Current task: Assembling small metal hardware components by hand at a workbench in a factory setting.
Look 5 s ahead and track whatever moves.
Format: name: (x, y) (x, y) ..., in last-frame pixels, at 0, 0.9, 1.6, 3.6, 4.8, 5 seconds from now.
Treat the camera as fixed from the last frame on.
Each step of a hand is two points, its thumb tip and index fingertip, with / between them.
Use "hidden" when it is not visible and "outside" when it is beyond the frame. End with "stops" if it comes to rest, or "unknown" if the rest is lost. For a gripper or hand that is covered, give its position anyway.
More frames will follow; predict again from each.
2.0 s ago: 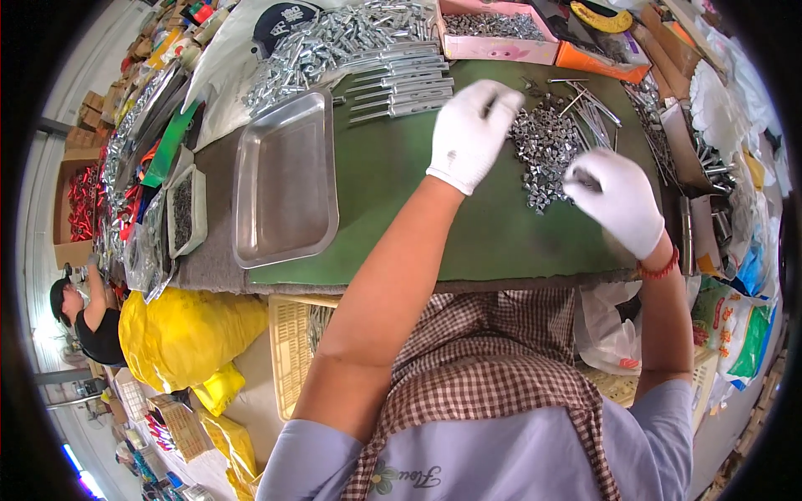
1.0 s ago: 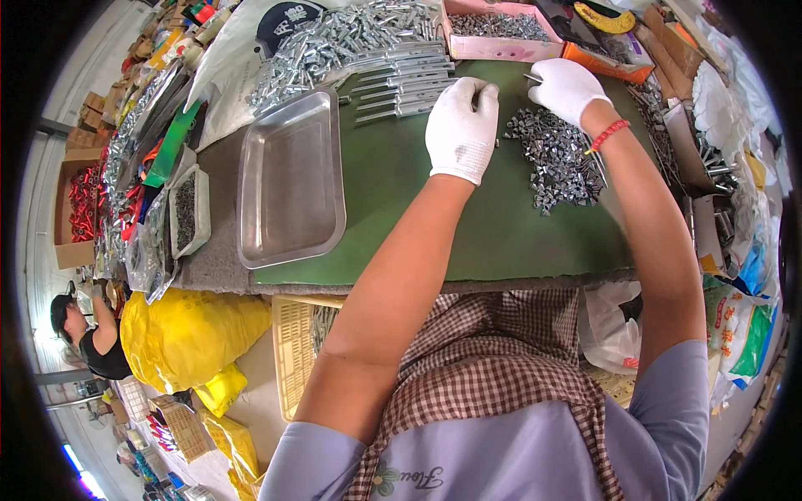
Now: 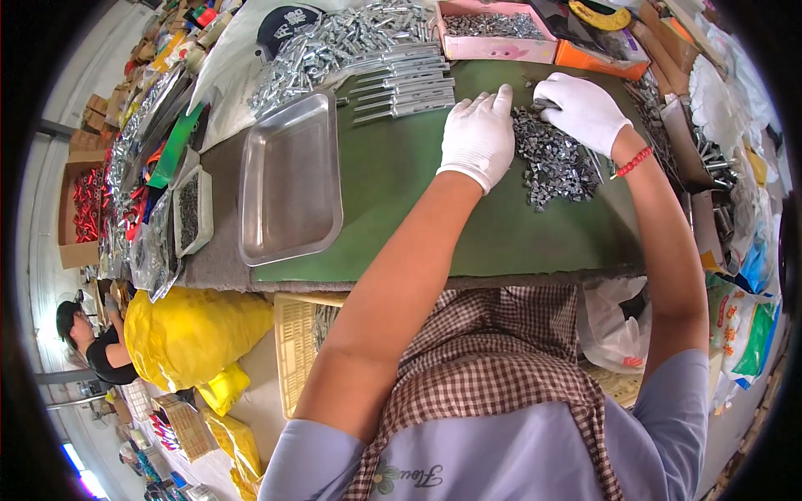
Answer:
short steel tube tool: (546, 104) (584, 171) (564, 83) (590, 145) (606, 233) (580, 230)
silver cylinder with thin rod: (407, 110) (407, 110) (407, 110) (407, 110) (444, 162) (490, 232)
left hand: (504, 114)/(504, 86) (539, 168)/(537, 158) (498, 103)/(497, 103) (551, 148)/(547, 140) (476, 165)/(475, 151) (519, 248)/(522, 223)
right hand: (548, 111)/(547, 102) (576, 175)/(582, 168) (559, 89)/(557, 85) (570, 149)/(573, 143) (595, 236)/(585, 214) (571, 242)/(550, 228)

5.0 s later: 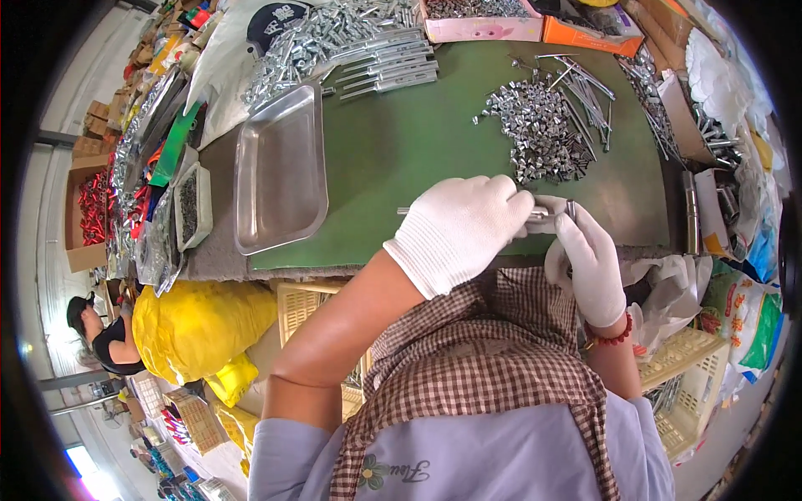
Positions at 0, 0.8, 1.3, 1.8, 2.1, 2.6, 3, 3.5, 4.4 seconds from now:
short steel tube tool: (571, 209) (572, 212) (566, 214) (567, 185) (564, 221) (604, 171) (602, 183) (563, 211) (597, 181)
silver cylinder with thin rod: (476, 213) (470, 237) (473, 242) stops
left hand: (507, 229)/(510, 203) (501, 241)/(522, 222) (503, 244)/(522, 227) (508, 236)/(516, 225) stops
right hand: (561, 221)/(541, 208) (551, 220)/(548, 226) (551, 227)/(552, 234) (561, 189)/(567, 177) (552, 223)/(558, 210) (585, 175)/(593, 168) (586, 185)/(590, 178) (553, 215)/(559, 205) (584, 184)/(590, 176)

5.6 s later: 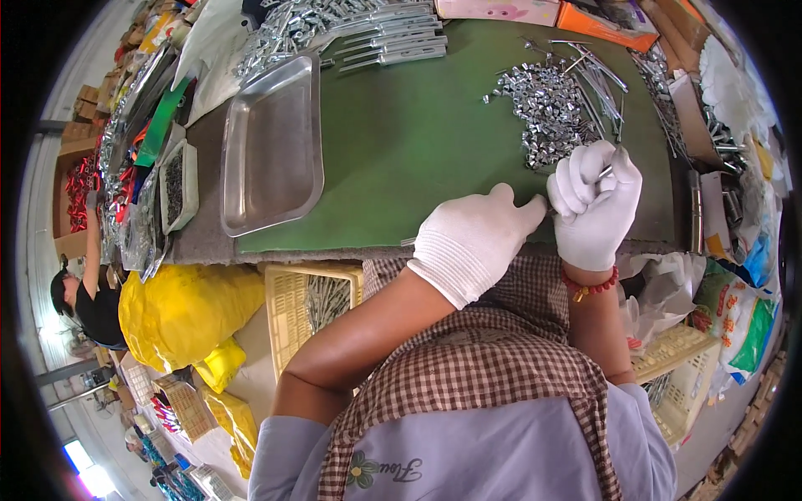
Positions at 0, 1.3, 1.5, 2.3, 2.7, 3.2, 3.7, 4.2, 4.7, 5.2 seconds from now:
short steel tube tool: (604, 174) (590, 185) (590, 189) (596, 198) (588, 204) (560, 175) (559, 208) (595, 169) (599, 187) (567, 219)
silver cylinder with thin rod: (396, 58) (385, 58) (395, 72) (489, 189) (483, 209) (468, 219) (474, 225) (483, 227) stops
left hand: (521, 226)/(528, 207) (418, 53)/(406, 45) (425, 70)/(412, 58) (527, 208)/(519, 187) (513, 223)/(525, 195) (502, 218)/(512, 204) (514, 221)/(522, 205) (517, 225)/(527, 210) stops
right hand: (624, 148)/(603, 192) (571, 188)/(549, 175) (571, 190)/(551, 179) (591, 196)/(566, 184) (570, 208)/(560, 217) (551, 179)/(558, 169) (543, 212)/(553, 202) (585, 168)/(589, 161) (583, 188)/(587, 180) (554, 218)/(562, 215)

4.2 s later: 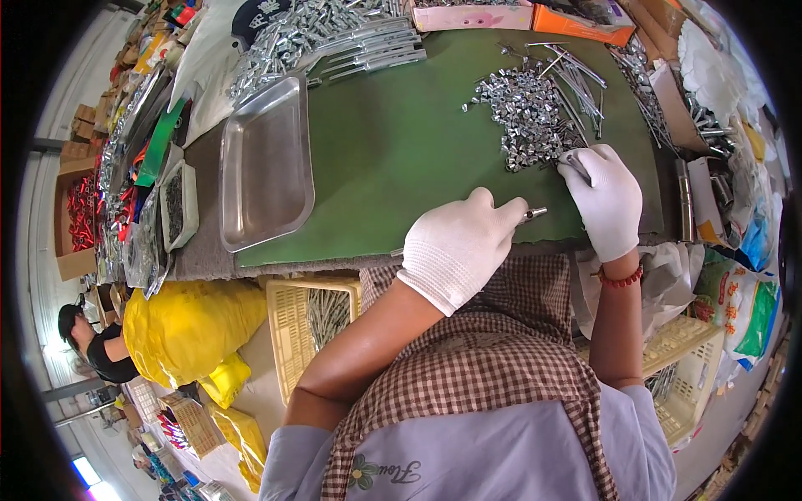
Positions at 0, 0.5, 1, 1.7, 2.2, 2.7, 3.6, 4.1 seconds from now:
short steel tube tool: (579, 168) (583, 186) (553, 220) (563, 190) (595, 186) (563, 172) (569, 188) (569, 196)
silver cylinder with thin rod: (469, 232) (470, 232) (468, 234) (466, 236) (395, 270) hidden hidden hidden
silver cylinder with thin rod: (380, 63) (380, 63) (380, 63) (380, 63) (380, 63) (380, 63) (467, 196) (465, 220)
left hand: (504, 228)/(512, 213) (504, 229)/(511, 213) (503, 229)/(516, 209) (512, 230)/(513, 213) (433, 265)/(422, 248) (384, 126)/(380, 110) (504, 216)/(504, 189) (495, 224)/(513, 208)
right hand: (568, 168)/(573, 161) (567, 187)/(571, 180) (540, 219)/(547, 216) (577, 157)/(554, 204) (616, 163)/(586, 194) (545, 178)/(528, 173) (557, 189)/(537, 188) (556, 198)/(556, 195)

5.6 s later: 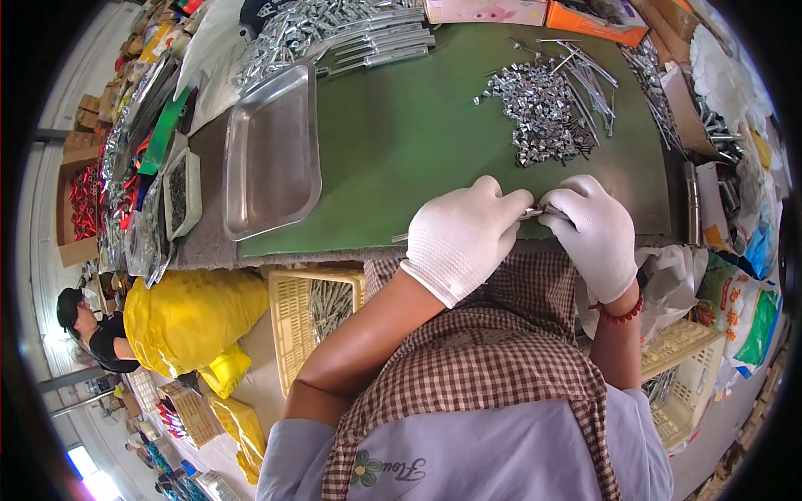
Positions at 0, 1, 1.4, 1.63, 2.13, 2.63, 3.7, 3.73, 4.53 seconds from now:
short steel tube tool: (556, 213) (574, 211) (581, 138) (598, 145) (594, 146) (599, 195) (569, 221) (569, 221) (602, 186)
right hand: (550, 216)/(551, 205) (562, 218)/(565, 200) (589, 143)/(586, 131) (596, 146)/(594, 133) (595, 147)/(596, 137) (590, 197)/(591, 188) (558, 220)/(559, 213) (558, 220)/(560, 213) (622, 158)/(589, 198)

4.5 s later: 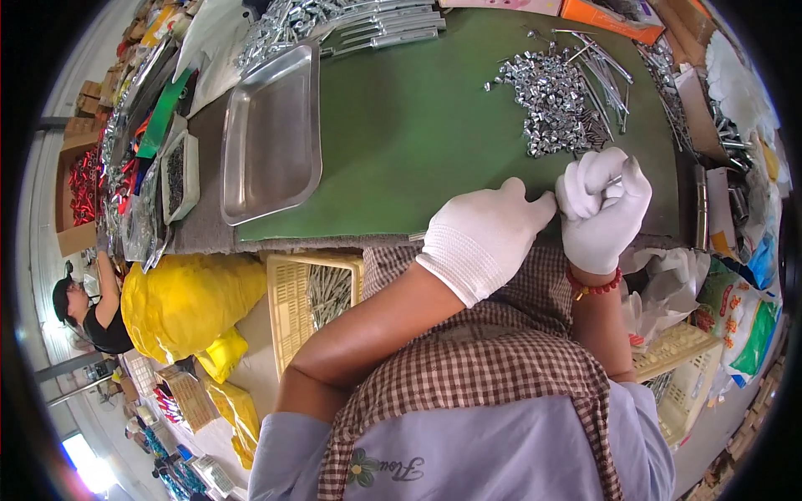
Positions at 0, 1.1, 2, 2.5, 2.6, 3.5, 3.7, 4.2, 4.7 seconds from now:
short steel tube tool: (613, 182) (595, 162) (584, 179) (578, 193) (577, 192) (603, 162) (575, 127) (569, 211) (578, 162)
silver cylinder with thin rod: (390, 41) (390, 41) (478, 188) (472, 203) (473, 203) (476, 219) stops
left hand: (529, 222)/(541, 203) (396, 81)/(390, 68) (517, 210)/(521, 177) (500, 211)/(527, 186) (501, 210)/(529, 188) (511, 218)/(524, 207) stops
right hand: (634, 154)/(598, 193) (580, 164)/(556, 153) (576, 178)/(551, 178) (562, 202)/(559, 200) (560, 204)/(560, 197) (584, 164)/(583, 153) (568, 134)/(573, 125) (556, 208)/(557, 194) (564, 163)/(569, 155)

